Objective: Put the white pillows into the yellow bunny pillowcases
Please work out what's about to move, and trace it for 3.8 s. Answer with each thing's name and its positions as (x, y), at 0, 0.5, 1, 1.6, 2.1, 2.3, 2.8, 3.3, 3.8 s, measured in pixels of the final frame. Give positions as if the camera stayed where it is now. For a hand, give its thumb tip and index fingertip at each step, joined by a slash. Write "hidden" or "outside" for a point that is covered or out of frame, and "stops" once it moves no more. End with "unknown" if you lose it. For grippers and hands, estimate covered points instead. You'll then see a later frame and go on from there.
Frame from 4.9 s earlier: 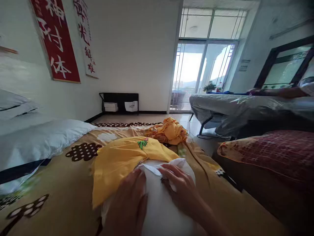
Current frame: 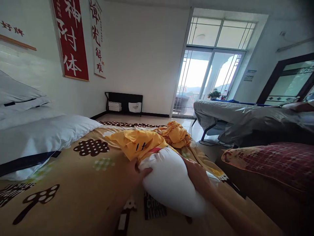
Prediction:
white pillow: (169, 180) (165, 183) (165, 188) (164, 188) (164, 186) (167, 186) (183, 179) (180, 177) (185, 184)
yellow bunny pillowcase: (140, 142) (140, 145) (140, 148) (141, 150) (140, 149) (141, 149) (154, 135) (151, 136) (158, 135)
right hand: (185, 165)/(177, 154) (161, 179)/(158, 157) (150, 183)/(145, 166) (145, 177)/(145, 170) (150, 167)/(146, 158) (153, 166)/(148, 156) (188, 158)/(184, 152) (187, 157)/(183, 151) (186, 166)/(181, 157)

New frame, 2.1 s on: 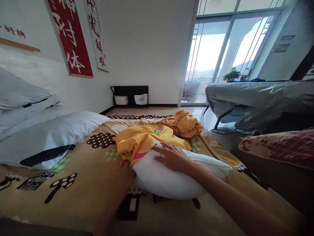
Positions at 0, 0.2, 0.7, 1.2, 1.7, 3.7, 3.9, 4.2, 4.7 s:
white pillow: (172, 175) (175, 175) (192, 169) (189, 167) (194, 174) (160, 176) (149, 167) stops
yellow bunny pillowcase: (146, 140) (147, 139) (159, 125) (157, 126) (163, 124) hidden (137, 134) (134, 132) (134, 129)
left hand: (135, 171)/(135, 170) (134, 166)/(136, 169) (159, 152)/(167, 142) (154, 146)/(155, 144) (169, 153)/(170, 145) unknown
right hand: (156, 157)/(151, 148) (159, 156)/(154, 146) (197, 147)/(193, 141) (196, 147)/(193, 140) (196, 155)/(190, 147) (179, 172)/(172, 162) (142, 193)/(149, 176) (133, 186)/(140, 182) (129, 189)/(136, 185)

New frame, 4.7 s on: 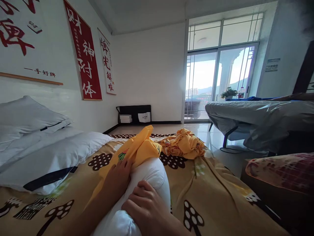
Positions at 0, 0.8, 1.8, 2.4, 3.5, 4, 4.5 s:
white pillow: (142, 193) (126, 195) (121, 198) (127, 199) (132, 203) (130, 203) (132, 209)
yellow bunny pillowcase: (132, 152) (122, 144) (118, 155) (115, 163) hidden (121, 161) (122, 162)
left hand: (125, 170)/(131, 165) (114, 173)/(128, 157) unknown
right hand: (120, 219)/(127, 214) outside outside (126, 234)/(126, 232) (151, 219)/(143, 197) (131, 185)/(136, 185) (133, 180)/(133, 182)

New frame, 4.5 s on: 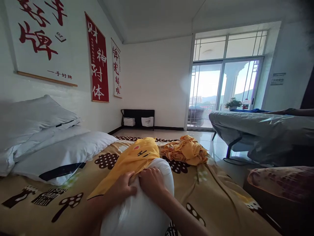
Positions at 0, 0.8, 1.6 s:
white pillow: (141, 202) (134, 198) (132, 210)
yellow bunny pillowcase: (132, 159) (123, 157) (122, 165)
left hand: (134, 189)/(136, 176) (119, 185)/(120, 184) (118, 193)/(119, 197)
right hand: (142, 176)/(141, 178) (132, 184)/(134, 175) (142, 197)/(142, 175)

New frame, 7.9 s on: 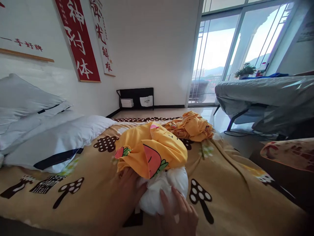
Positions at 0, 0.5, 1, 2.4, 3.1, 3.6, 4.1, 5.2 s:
white pillow: (162, 188) (164, 184) (165, 181) hidden (157, 136) (122, 158) (126, 158) (121, 157)
yellow bunny pillowcase: (151, 149) (151, 148) (149, 150) (147, 149) (213, 118) (175, 136) (159, 143) (160, 144)
left hand: (142, 182)/(144, 170) (149, 175)/(146, 166) (145, 185)/(145, 175) (152, 174)/(148, 168) (109, 141)/(107, 145) unknown
right hand: (160, 206)/(161, 190) (161, 201)/(154, 186) (159, 203)/(146, 178) unknown

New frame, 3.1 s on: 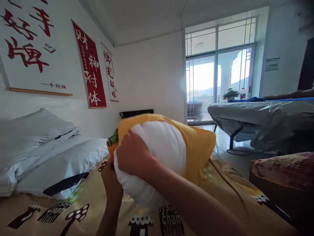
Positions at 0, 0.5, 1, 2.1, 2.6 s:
white pillow: (155, 157) (128, 178) (130, 180) (127, 178) (133, 181)
yellow bunny pillowcase: (189, 144) (170, 157) (160, 164) (160, 165) (158, 168)
right hand: (119, 159)/(125, 158) (119, 192)/(112, 174) (122, 192)/(118, 187) (117, 180)/(111, 178) (133, 175)/(128, 170)

